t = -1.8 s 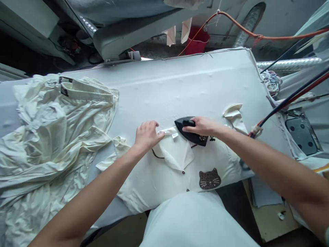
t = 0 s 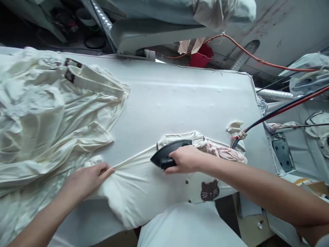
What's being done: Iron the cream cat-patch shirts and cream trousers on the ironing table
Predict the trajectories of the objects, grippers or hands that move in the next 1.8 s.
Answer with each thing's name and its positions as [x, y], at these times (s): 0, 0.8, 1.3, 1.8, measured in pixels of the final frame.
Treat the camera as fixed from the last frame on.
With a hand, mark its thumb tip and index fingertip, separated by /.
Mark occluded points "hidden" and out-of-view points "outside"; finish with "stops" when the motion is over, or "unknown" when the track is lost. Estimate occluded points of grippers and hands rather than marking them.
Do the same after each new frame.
black steam iron: [171, 154] [214, 191] [180, 217] [281, 165]
cream cat-patch shirt: [172, 182] [178, 177] [176, 168] [175, 162]
left hand: [117, 168]/[110, 175] [170, 132]/[168, 132] unknown
right hand: [163, 175]/[175, 166] [211, 208]/[216, 206] outside [275, 150]/[274, 152]

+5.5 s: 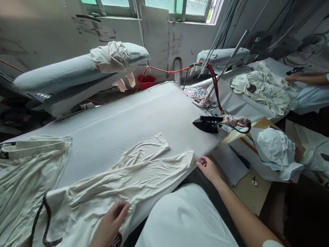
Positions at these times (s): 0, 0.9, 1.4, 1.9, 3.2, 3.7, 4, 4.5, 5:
black steam iron: [208, 124] [208, 124] [208, 124] [208, 124] [208, 124] [208, 124] [208, 124] [208, 124] [190, 138]
cream cat-patch shirt: [103, 199] [103, 201] outside [89, 204] [11, 147] outside [69, 239] [120, 213] [124, 212]
left hand: [141, 191]/[140, 193] [174, 159]/[172, 155] unknown
right hand: [198, 160]/[200, 157] [178, 129]/[180, 130] [174, 143]/[176, 145] [179, 134]/[182, 136] unknown

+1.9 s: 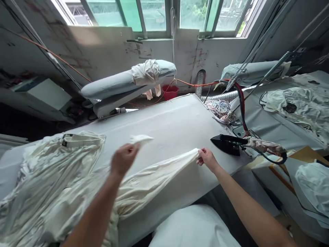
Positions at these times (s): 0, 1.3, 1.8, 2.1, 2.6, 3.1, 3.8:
black steam iron: [227, 144] [227, 144] [227, 144] [227, 144] [227, 144] [208, 157] [206, 152]
cream cat-patch shirt: [111, 202] [74, 143] [56, 226] [91, 230] [131, 217] [134, 217] [122, 230]
left hand: [140, 145]/[137, 156] [85, 221]/[79, 204] unknown

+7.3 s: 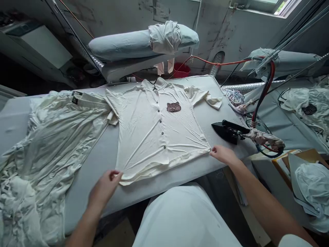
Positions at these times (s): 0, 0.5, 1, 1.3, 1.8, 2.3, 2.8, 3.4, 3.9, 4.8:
black steam iron: [227, 131] [227, 131] [227, 131] [227, 131] [215, 130] [187, 157] [199, 163] [137, 181] [131, 142] [202, 151]
cream cat-patch shirt: [161, 130] [162, 129] [164, 129] [164, 131] [164, 129] [163, 131] [163, 130] [158, 133] [148, 131] [159, 131]
left hand: [130, 169]/[126, 173] [167, 162]/[165, 162] [166, 170]/[166, 166] [164, 178]/[166, 179] [167, 164]/[166, 162] [163, 161]/[166, 162] [118, 182]/[113, 181] [110, 183]/[113, 181] [105, 179]/[112, 183] [114, 169]/[112, 173]
right hand: [205, 151]/[207, 151] [187, 167]/[188, 167] [210, 144]/[209, 146] [207, 146]/[205, 147] [209, 123]/[214, 126] [180, 158]/[186, 154] [191, 167]/[201, 165] [118, 191]/[133, 184] [118, 144]/[131, 141] [196, 144]/[200, 149]

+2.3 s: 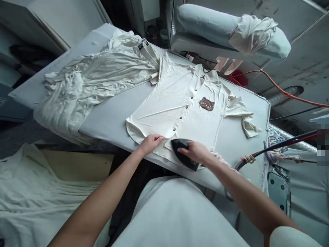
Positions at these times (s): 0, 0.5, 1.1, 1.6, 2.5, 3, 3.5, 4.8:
black steam iron: [186, 153] [192, 167] [137, 137] [153, 107] [201, 160] [248, 160] stops
cream cat-patch shirt: [182, 117] [182, 117] [177, 115] [171, 107] [179, 115] [173, 126] [163, 142] [165, 140]
left hand: [165, 139]/[165, 142] [124, 127]/[122, 123] [120, 123]/[122, 123] [119, 117]/[121, 123] [129, 116]/[125, 118] [112, 129]/[110, 136] [146, 150]/[150, 142] [183, 109]/[177, 105]
right hand: [180, 148]/[187, 150] [183, 163]/[192, 169] [121, 132]/[132, 136] [144, 99]/[153, 105] [201, 149]/[202, 157] [205, 171]/[202, 170] [169, 161]/[170, 151] [205, 140]/[207, 139]

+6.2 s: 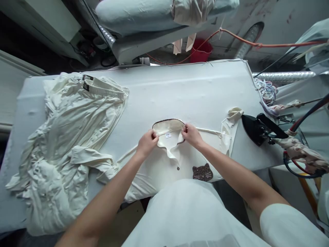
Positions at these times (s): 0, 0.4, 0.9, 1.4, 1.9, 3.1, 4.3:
black steam iron: [257, 129] [257, 129] [257, 129] [257, 129] [257, 129] [211, 137] [177, 156]
cream cat-patch shirt: [175, 165] [177, 167] [175, 165] [172, 165] [172, 164] [182, 162] [161, 168]
left hand: [157, 136]/[154, 139] [157, 155]/[161, 149] [164, 145]/[165, 140] [156, 132]/[155, 139] [165, 130]/[164, 136] [187, 126]/[184, 122] [154, 136]/[153, 137]
right hand: [184, 130]/[184, 131] [190, 144]/[185, 140] [180, 143]/[174, 136] [170, 131]/[172, 133] [177, 138]/[174, 133] [196, 133]/[202, 137] [163, 161]/[171, 160]

